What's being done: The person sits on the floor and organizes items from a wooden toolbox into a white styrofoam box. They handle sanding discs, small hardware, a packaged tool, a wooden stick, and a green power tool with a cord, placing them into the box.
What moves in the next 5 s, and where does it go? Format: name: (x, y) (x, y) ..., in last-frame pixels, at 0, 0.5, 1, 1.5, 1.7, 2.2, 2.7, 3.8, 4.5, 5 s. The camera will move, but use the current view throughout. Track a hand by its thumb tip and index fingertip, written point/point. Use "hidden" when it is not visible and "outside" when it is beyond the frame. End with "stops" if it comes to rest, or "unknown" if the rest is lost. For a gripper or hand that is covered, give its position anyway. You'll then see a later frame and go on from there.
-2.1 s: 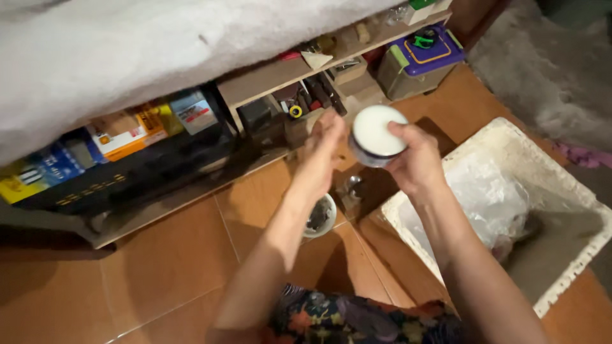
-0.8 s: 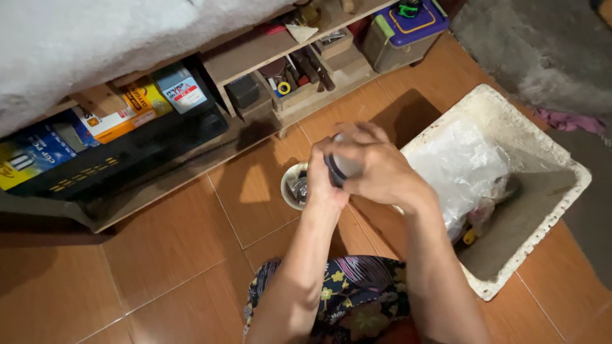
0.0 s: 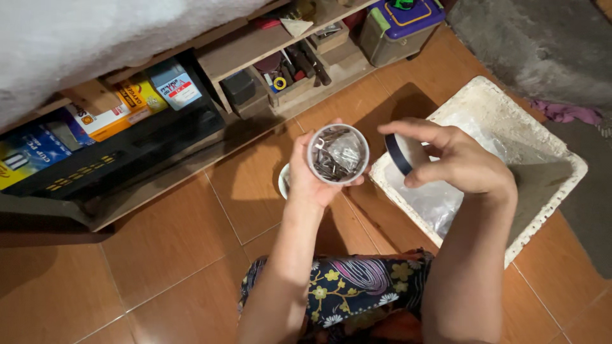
clear plastic jar of nails: (338, 155) (337, 152) (332, 163) (334, 163) (330, 167) (333, 163) (334, 162) (314, 134) (297, 133) (272, 101)
white jar lid with dark rim: (405, 155) (402, 151) (345, 156) (344, 153) (341, 159) (342, 145) (339, 140) (317, 122) (303, 119) (271, 90)
left hand: (310, 132)/(342, 120) (307, 133)/(335, 115) (322, 134)/(341, 130) (324, 137)/(341, 134) (324, 135)/(341, 133) (314, 132)/(333, 133) (316, 130)/(334, 131) (300, 127)/(316, 113) (276, 114)/(307, 110) (273, 107)/(277, 110)
right hand: (411, 189)/(383, 135) (405, 186)/(383, 123) (352, 188)/(337, 129) (340, 182)/(357, 127) (347, 192)/(337, 136) (324, 168)/(357, 129) (319, 150)/(351, 122) (309, 129)/(327, 102) (320, 108)/(323, 91) (307, 113)/(308, 106)

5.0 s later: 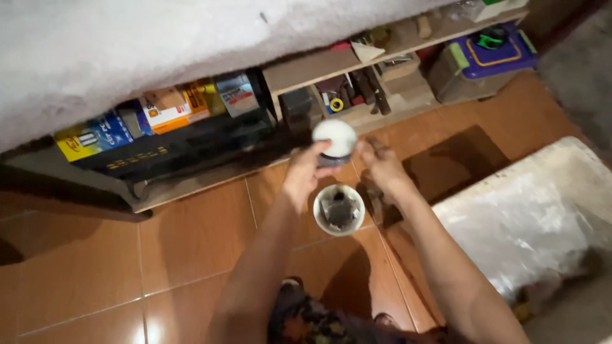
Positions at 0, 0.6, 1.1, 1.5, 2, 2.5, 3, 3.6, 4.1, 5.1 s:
clear plastic jar of nails: (333, 150) (273, 69) stops
white jar lid with dark rim: (334, 137) (271, 62) stops
small clear glass bottle: (370, 188) (377, 188) (374, 189) (366, 151) (314, 93) (330, 88) (375, 142) (419, 101) (405, 79) (408, 77)
wooden toolbox: (348, 97) (348, 97) (348, 97) (348, 97) (348, 97) (348, 97) (348, 97) (348, 97) (348, 97) (353, 110)
left hand: (326, 140)/(329, 142) (297, 87)/(299, 88) (345, 191)/(347, 193) (339, 164)/(343, 168) (296, 108)/(318, 111) (308, 104)/(323, 106) (350, 154)/(359, 161) (319, 174)/(326, 174) (285, 169)/(290, 175) (292, 169)/(298, 174)
right hand: (362, 153)/(364, 144) (372, 199)/(381, 191) (377, 196)/(383, 179) (364, 168)/(380, 135) (334, 134)/(352, 97) (349, 152)/(361, 129) (372, 157)/(394, 129) (408, 108)/(437, 97) (416, 83)/(412, 82) (344, 124)/(349, 111)

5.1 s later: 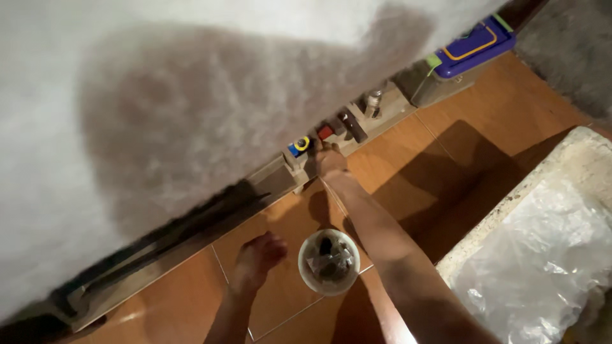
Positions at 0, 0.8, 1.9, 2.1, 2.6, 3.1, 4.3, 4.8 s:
wooden toolbox: (320, 143) (321, 153) (316, 155) (318, 170) (325, 208) (334, 245) (333, 254) (333, 254)
translucent plastic bag: (540, 258) (540, 258) (540, 258) (540, 258) (540, 258) (540, 258) (540, 258) (513, 233)
left hand: (266, 236)/(275, 239) (302, 181)/(303, 186) (307, 209)/(309, 209) (301, 217)/(302, 215) (293, 255)/(295, 251) (297, 311)/(294, 305) (287, 304)/(280, 292) (305, 255)/(303, 241)
right hand: (315, 159)/(317, 141) (330, 194)/(335, 193) (372, 185)/(369, 184) (367, 205)/(365, 206) (364, 253)/(364, 255) (365, 304)/(367, 303) (499, 244)/(510, 244) (508, 281)/(527, 282)

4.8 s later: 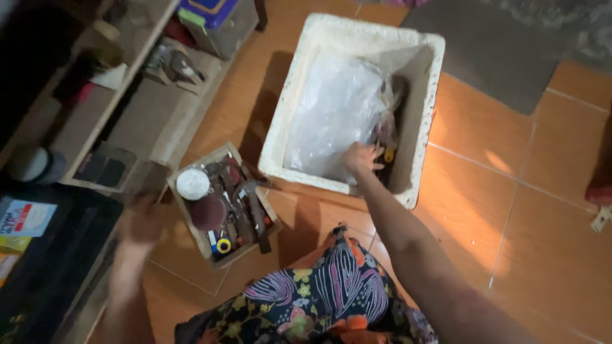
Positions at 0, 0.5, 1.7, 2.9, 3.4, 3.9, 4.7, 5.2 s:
translucent plastic bag: (335, 115) (367, 77) (540, 209) (456, 253) (461, 220) stops
claw hammer with brown wooden handle: (237, 208) (237, 208) (237, 208) (237, 208) (237, 208) (216, 199) (284, 110) (370, 122)
left hand: (161, 208)/(160, 200) (256, 163)/(245, 157) (472, 178)/(483, 185) (194, 178)/(200, 187) (238, 216)/(234, 223) (233, 214)/(227, 222) (285, 169)/(269, 163) (321, 168)/(310, 161)
right hand: (347, 150)/(361, 144) (389, 82)/(384, 57) (581, 249)/(586, 219) (445, 211)/(484, 191) (333, 187)/(333, 178) (328, 186)/(335, 185) (334, 165)/(334, 164) (359, 140)/(357, 139)

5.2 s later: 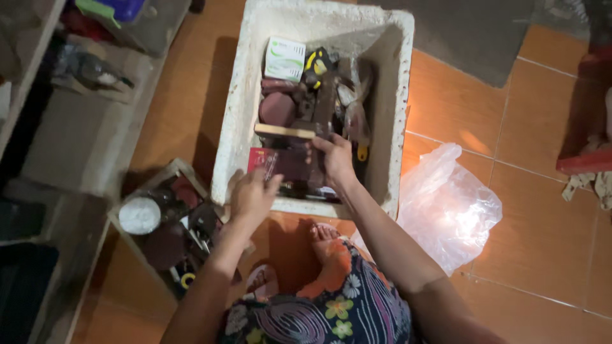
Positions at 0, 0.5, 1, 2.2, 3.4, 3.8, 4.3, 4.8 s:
claw hammer with brown wooden handle: (323, 119) (345, 110) (355, 105) stops
claw hammer with dark handle: (208, 234) (208, 234) (208, 234) (162, 203) (368, 102) (353, 96) (368, 102) (368, 102)
left hand: (280, 178)/(267, 172) (272, 182)/(260, 186) (277, 176)/(269, 180) (188, 214)/(166, 222) (269, 173)/(264, 165) (268, 178)/(260, 179) (174, 253)/(174, 262) (170, 245)/(170, 252)
right hand: (315, 140)/(313, 138) (346, 112)/(340, 115) (332, 125)/(339, 110) (239, 201)/(256, 189) (353, 112)/(366, 105) (318, 129)/(327, 117) (246, 209)/(246, 181) (244, 208)/(244, 182)

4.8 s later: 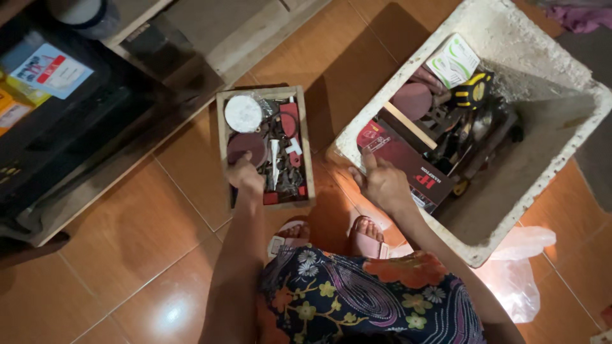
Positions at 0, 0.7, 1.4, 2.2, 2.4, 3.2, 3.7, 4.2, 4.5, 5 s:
stack of maroon sanding discs: (246, 150) (256, 142) (362, 131) (424, 146) (420, 151) (360, 119) (397, 130) (394, 133) (389, 137) (445, 139)
left hand: (246, 149)/(240, 154) (235, 141)/(246, 128) (330, 90)/(337, 89) (380, 77)/(398, 88) (368, 93)/(395, 80) (295, 71)/(348, 65) (343, 78)/(382, 64) (333, 76)/(366, 67) (313, 73)/(349, 63) (336, 90)/(380, 71)
right hand: (352, 171)/(366, 149) (354, 168)/(368, 151) (404, 126)/(395, 110) (410, 167)/(415, 125) (447, 141)/(432, 112) (347, 155)/(395, 98) (417, 122)/(436, 76) (381, 134)/(437, 104) (386, 151)/(426, 135) (491, 138)/(522, 90)

